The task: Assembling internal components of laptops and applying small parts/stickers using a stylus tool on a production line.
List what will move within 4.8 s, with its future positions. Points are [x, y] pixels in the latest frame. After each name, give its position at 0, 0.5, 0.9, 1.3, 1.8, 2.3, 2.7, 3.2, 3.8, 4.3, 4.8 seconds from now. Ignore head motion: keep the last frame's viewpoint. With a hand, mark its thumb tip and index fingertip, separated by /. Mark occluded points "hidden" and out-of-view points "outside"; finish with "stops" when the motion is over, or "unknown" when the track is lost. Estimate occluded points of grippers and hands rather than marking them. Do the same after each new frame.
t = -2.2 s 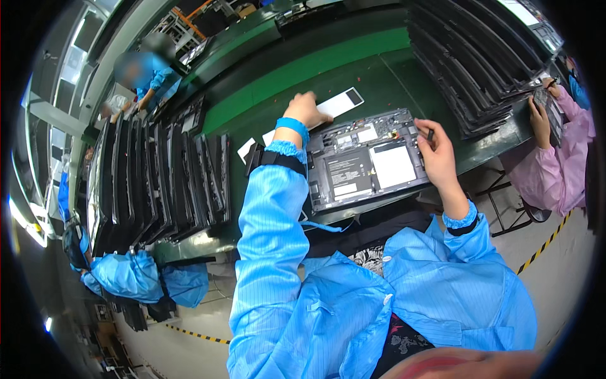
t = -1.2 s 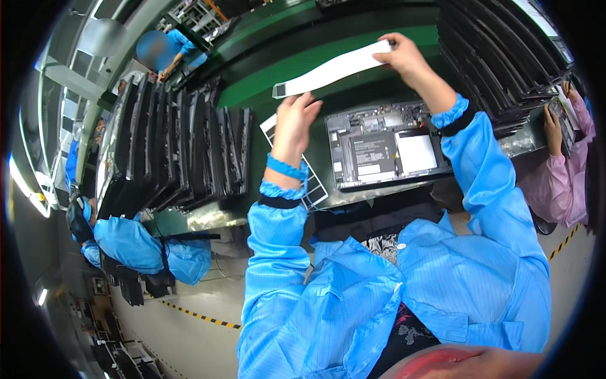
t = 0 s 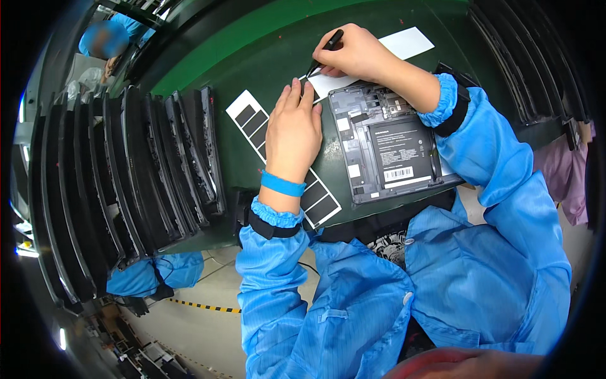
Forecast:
black tweezers: [323, 53] [321, 56] [324, 53] [360, 19] [451, 74] [453, 76] [456, 78] [452, 78] [451, 77] [451, 79] [463, 75]
left hand: [316, 104]/[307, 85] [316, 106]/[308, 85] [316, 106]/[311, 86] [308, 101]/[302, 85] [405, 84]/[393, 89] [404, 87]/[393, 97] [403, 80]/[392, 97] [405, 81]/[394, 95] [404, 86]/[391, 96] [405, 89]/[383, 98] [319, 121]/[301, 115]
right hand: [318, 55]/[318, 57] [315, 57]/[317, 59] [315, 54]/[317, 55] [349, 13]/[341, 18] [451, 67]/[441, 66] [454, 72]/[444, 69] [456, 75]/[445, 70] [447, 74]/[441, 72] [442, 77]/[438, 74] [443, 79]/[438, 78] [459, 69]/[451, 66]

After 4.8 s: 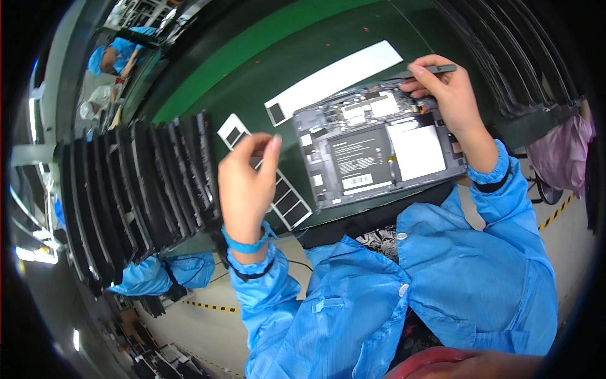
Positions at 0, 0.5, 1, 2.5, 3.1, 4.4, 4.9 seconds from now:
black tweezers: [420, 73] [260, 113] [249, 112] [365, 88] [372, 90] [241, 107] [315, 56]
left hand: [280, 142]/[269, 138] [269, 154]/[246, 142] [276, 152]/[246, 141] [332, 148]/[334, 141] [341, 154]/[341, 137] [265, 139]/[235, 132] [259, 137]/[232, 130]
right hand: [414, 68]/[408, 67] [251, 119]/[258, 112] [242, 116]/[248, 112] [359, 87]/[355, 89] [362, 90]/[358, 87] [236, 113]/[239, 110] [298, 58]/[298, 59]

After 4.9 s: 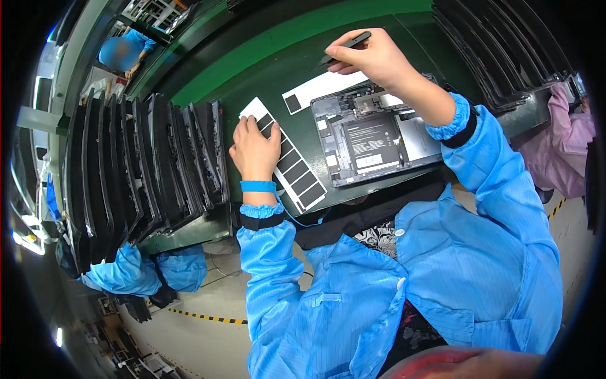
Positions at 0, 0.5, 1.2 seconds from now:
black tweezers: [343, 49] [268, 86] [268, 89]
right hand: [330, 48]/[328, 51] [262, 92]/[265, 91] [261, 94]/[261, 95]

